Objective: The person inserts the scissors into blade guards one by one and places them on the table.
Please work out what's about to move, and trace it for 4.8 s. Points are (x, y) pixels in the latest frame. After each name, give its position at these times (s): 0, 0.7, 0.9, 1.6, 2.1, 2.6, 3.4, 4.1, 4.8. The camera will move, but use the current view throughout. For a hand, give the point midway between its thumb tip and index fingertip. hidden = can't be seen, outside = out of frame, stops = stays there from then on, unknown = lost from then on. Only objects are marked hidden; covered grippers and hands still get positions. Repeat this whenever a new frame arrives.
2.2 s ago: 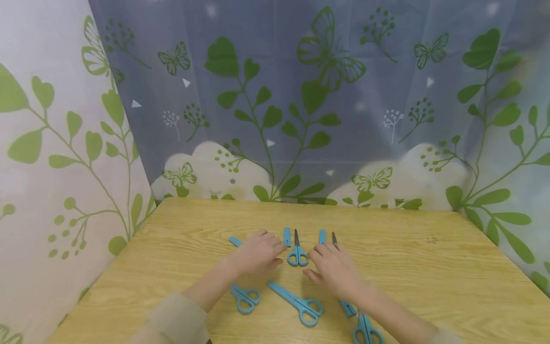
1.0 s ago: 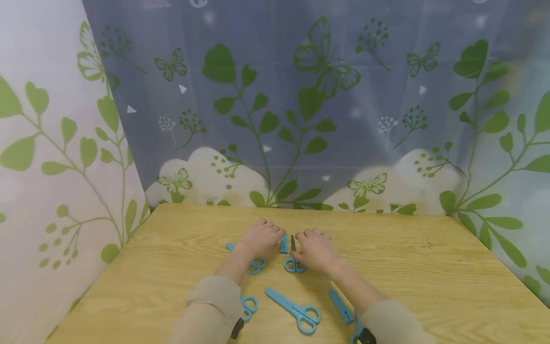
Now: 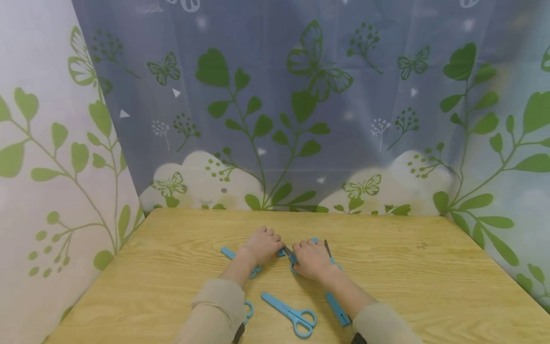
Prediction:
small blue-handled scissors: (293, 259) (296, 256) (296, 256) (297, 254) (302, 250) (306, 252) (314, 257) (320, 267) (319, 269)
short blue blade guard: (281, 251) (280, 252) (281, 249) (280, 239) (283, 239) (283, 243) (283, 251) (281, 255) (282, 256)
left hand: (279, 245) (277, 244) (277, 241) (276, 235) (277, 234) (276, 237) (274, 243) (271, 247) (272, 249)
right hand: (295, 253) (300, 258) (299, 255) (301, 251) (303, 247) (308, 248) (316, 254) (323, 263) (321, 265)

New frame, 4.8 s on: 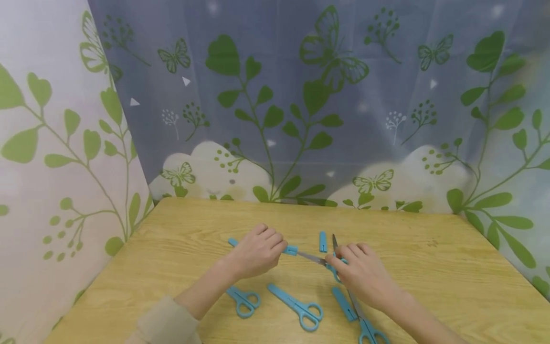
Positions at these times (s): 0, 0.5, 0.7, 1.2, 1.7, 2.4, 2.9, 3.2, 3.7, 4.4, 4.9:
short blue blade guard: (290, 250) (290, 251) (290, 251) (292, 254) (296, 258) (298, 260) stops
left hand: (281, 243) (280, 243) (281, 243) (284, 245) (288, 249) (290, 250) (291, 253) stops

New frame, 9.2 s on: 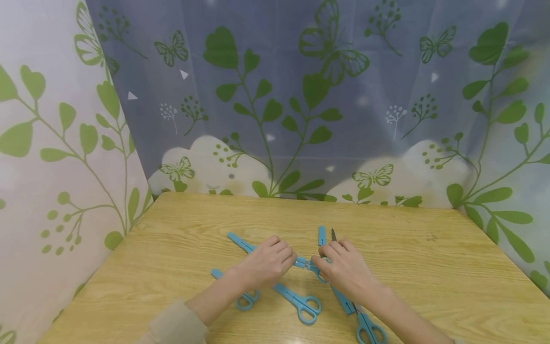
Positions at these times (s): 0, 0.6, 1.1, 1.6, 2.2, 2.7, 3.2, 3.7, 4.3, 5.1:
small blue-handled scissors: (313, 267) (313, 269) (310, 266) (304, 257) (296, 262) stops
short blue blade guard: (299, 262) (302, 265) (300, 260) (292, 249) (286, 254) (284, 255) (285, 257) (281, 254) stops
left hand: (292, 252) (296, 255) (292, 250) (285, 239) (277, 244) (278, 246) (277, 247) (275, 247) (284, 240) (310, 255)
right hand: (315, 260) (314, 261) (311, 258) (303, 252) (298, 258) (297, 260) (296, 259) (301, 258) (305, 250) (340, 252)

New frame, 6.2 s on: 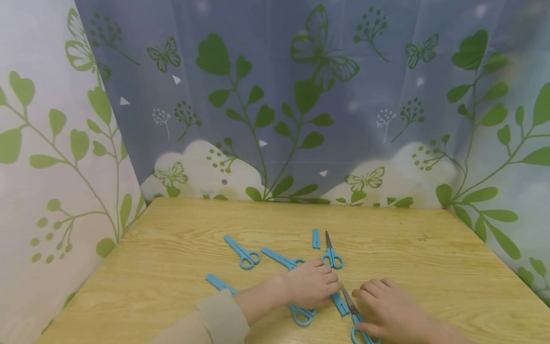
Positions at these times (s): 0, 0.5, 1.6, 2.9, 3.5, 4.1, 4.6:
large blue-handled scissors: (357, 319) (359, 320) (362, 307) (364, 291) (361, 281) (345, 283) (339, 284)
long blue blade guard: (339, 303) (341, 305) (339, 307) (330, 279) (314, 261) (299, 254) (296, 254)
left hand: (333, 287) (333, 292) (328, 293) (323, 265) (309, 247) (293, 241) (291, 238)
right hand: (348, 303) (352, 313) (360, 301) (362, 286) (357, 276) (344, 278) (334, 276)

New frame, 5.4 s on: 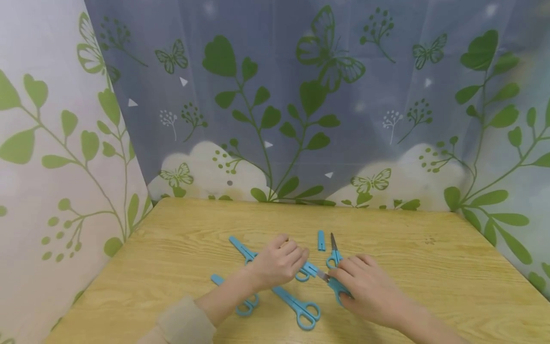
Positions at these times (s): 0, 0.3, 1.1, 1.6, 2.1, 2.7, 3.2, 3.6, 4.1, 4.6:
left hand: (303, 248) (304, 251) (306, 265) stops

